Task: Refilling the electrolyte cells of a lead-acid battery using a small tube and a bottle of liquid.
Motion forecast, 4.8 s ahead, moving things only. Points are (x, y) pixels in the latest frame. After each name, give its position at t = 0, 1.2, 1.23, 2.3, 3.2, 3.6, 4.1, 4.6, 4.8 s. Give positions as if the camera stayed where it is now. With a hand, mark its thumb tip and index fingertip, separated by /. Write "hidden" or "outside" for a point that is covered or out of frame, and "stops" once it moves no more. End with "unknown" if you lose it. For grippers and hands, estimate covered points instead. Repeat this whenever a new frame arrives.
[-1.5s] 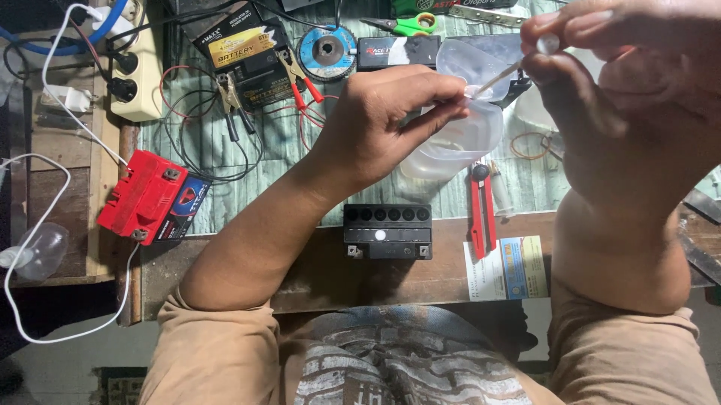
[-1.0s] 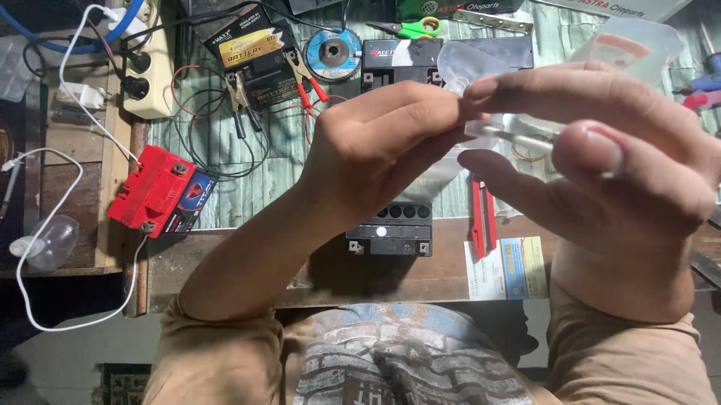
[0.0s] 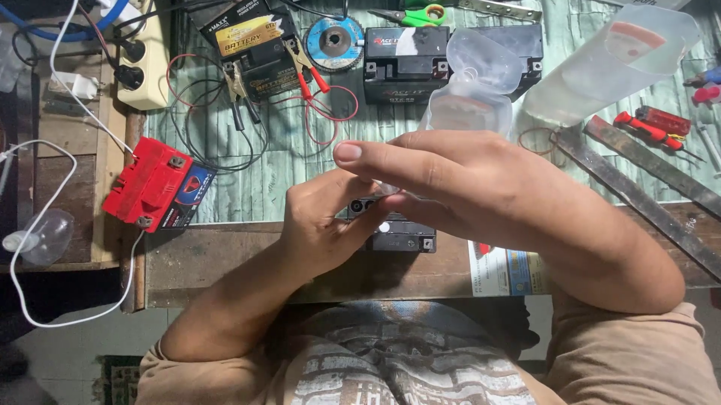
right hand: (386, 206)/(354, 151) (388, 205)/(351, 158) (388, 205)/(352, 159) (390, 196)/(358, 176) (389, 193)/(376, 188) (389, 195)/(388, 196) (392, 198)/(378, 194) (392, 210)/(363, 192) (404, 222)/(387, 202)

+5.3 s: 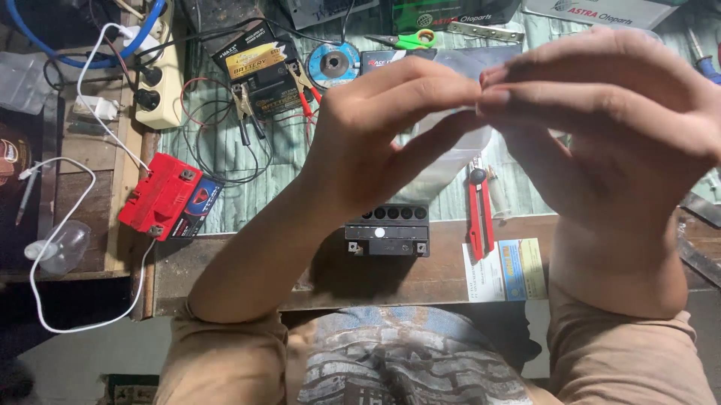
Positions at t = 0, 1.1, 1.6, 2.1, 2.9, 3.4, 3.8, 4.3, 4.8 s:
small clear syringe with white plunger: hidden (461, 76) (459, 78) (462, 80) (466, 84) (469, 87) (471, 88) (472, 102) (423, 196)
left hand: (475, 115)/(483, 99) (456, 100)/(453, 91) (454, 101)/(453, 93) (455, 103)/(453, 95) (456, 106)/(453, 97) (457, 111)/(455, 100) (458, 110)/(456, 100) (456, 117)/(465, 96) (409, 198)/(411, 187)
right hand: (490, 97)/(486, 98) (456, 44)/(480, 48) (457, 34)/(487, 37) (472, 28)/(508, 37) (494, 28)/(540, 32) (517, 28)/(562, 38) (523, 31)/(569, 41) (463, 137)/(541, 83) (461, 214)/(455, 209)

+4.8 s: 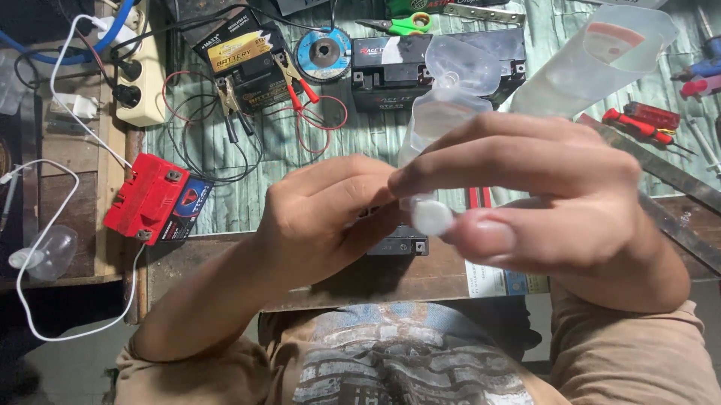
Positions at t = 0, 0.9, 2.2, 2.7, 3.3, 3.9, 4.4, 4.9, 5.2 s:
left hand: (406, 204)/(408, 192) (385, 212)/(371, 215) (389, 206)/(380, 206) (390, 207)/(385, 204) (389, 205)/(383, 206) (390, 206)/(386, 205) (390, 207)/(388, 202) (391, 210)/(386, 203) (391, 223)/(394, 203)
right hand: (464, 231)/(458, 231) (383, 197)/(333, 189) (379, 200)/(343, 188) (375, 197)/(349, 188) (383, 186)/(390, 200) (389, 187)/(414, 201) (389, 195)/(417, 206) (379, 209)/(363, 204) (391, 228)/(381, 219)

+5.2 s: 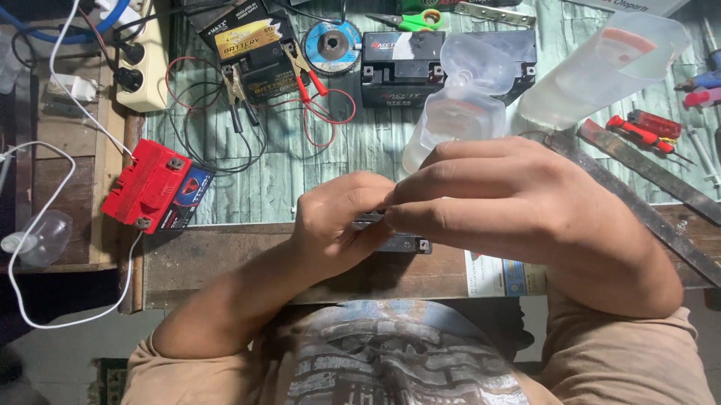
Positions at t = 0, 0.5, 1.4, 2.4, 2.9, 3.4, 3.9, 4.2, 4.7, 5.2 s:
small clear syringe with white plunger: hidden (511, 102) (471, 63) (471, 70) (474, 74) (478, 77) (483, 79) (483, 80) (490, 85) (508, 200)
left hand: (399, 219)/(403, 199) (498, 122)/(511, 90) (461, 87)/(465, 60) (461, 91)/(463, 72) (462, 92)/(463, 74) (464, 96)/(464, 78) (466, 101)/(463, 83) (467, 100)/(464, 87) (462, 105)/(469, 88) (459, 187)/(470, 163)
right hand: (407, 223)/(395, 214) (495, 102)/(534, 96) (457, 46)/(487, 52) (484, 40)/(532, 49) (503, 32)/(544, 55) (517, 29)/(565, 58) (544, 36)/(588, 64) (556, 39)/(599, 62) (465, 89)/(562, 10) (481, 200)/(624, 306)

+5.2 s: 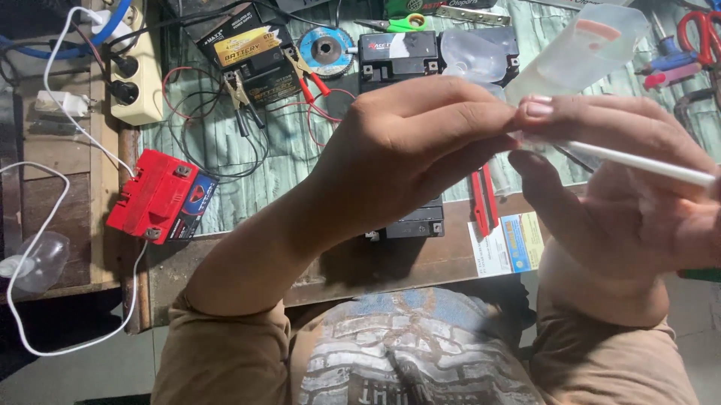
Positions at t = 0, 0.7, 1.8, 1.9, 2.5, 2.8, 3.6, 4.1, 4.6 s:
small clear syringe with white plunger: (558, 144) (391, 164) (340, 164) (341, 162) (345, 165) (347, 169) (350, 173) (352, 175) (373, 141)
left hand: (506, 142)/(516, 119) (358, 177)/(369, 182) (371, 174)/(348, 168) (370, 173)/(337, 166) (363, 171)/(344, 171) (357, 174)/(357, 173) (341, 174)/(337, 166) (339, 171)/(341, 165) (393, 146)/(385, 128)
right hand: (517, 159)/(710, 179) (385, 185)/(423, 121) (344, 177)/(315, 135) (345, 176)/(314, 133) (349, 173)/(319, 141) (355, 165)/(318, 146) (358, 169)/(330, 157) (355, 174)/(335, 163) (384, 140)/(371, 130)

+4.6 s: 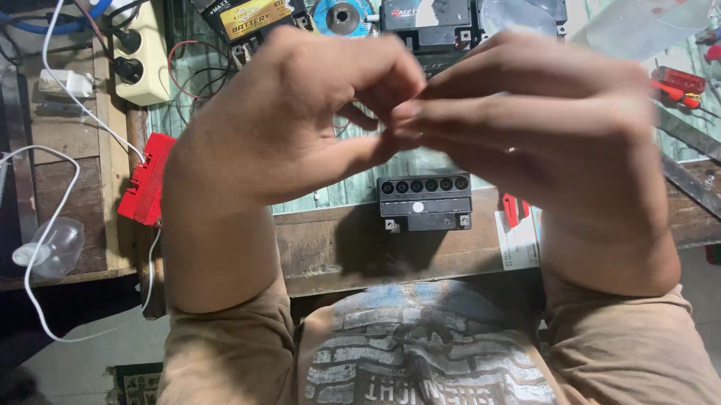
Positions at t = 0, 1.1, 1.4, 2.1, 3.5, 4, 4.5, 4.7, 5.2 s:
small clear syringe with white plunger: (403, 135) (526, 35) (534, 33) (528, 30) (536, 33) (534, 35) (524, 45) (524, 49) (542, 74)
left hand: (425, 140)/(417, 119) (531, 58)/(532, 29) (533, 58)/(538, 31) (526, 48)/(525, 34) (525, 57)/(524, 40) (524, 59)/(517, 48) (514, 65)/(514, 52) (515, 66)/(516, 51) (521, 91)/(528, 70)
right hand: (418, 135)/(401, 122) (509, 28)/(535, 22) (524, 22)/(535, 24) (550, 0)/(555, 6) unknown

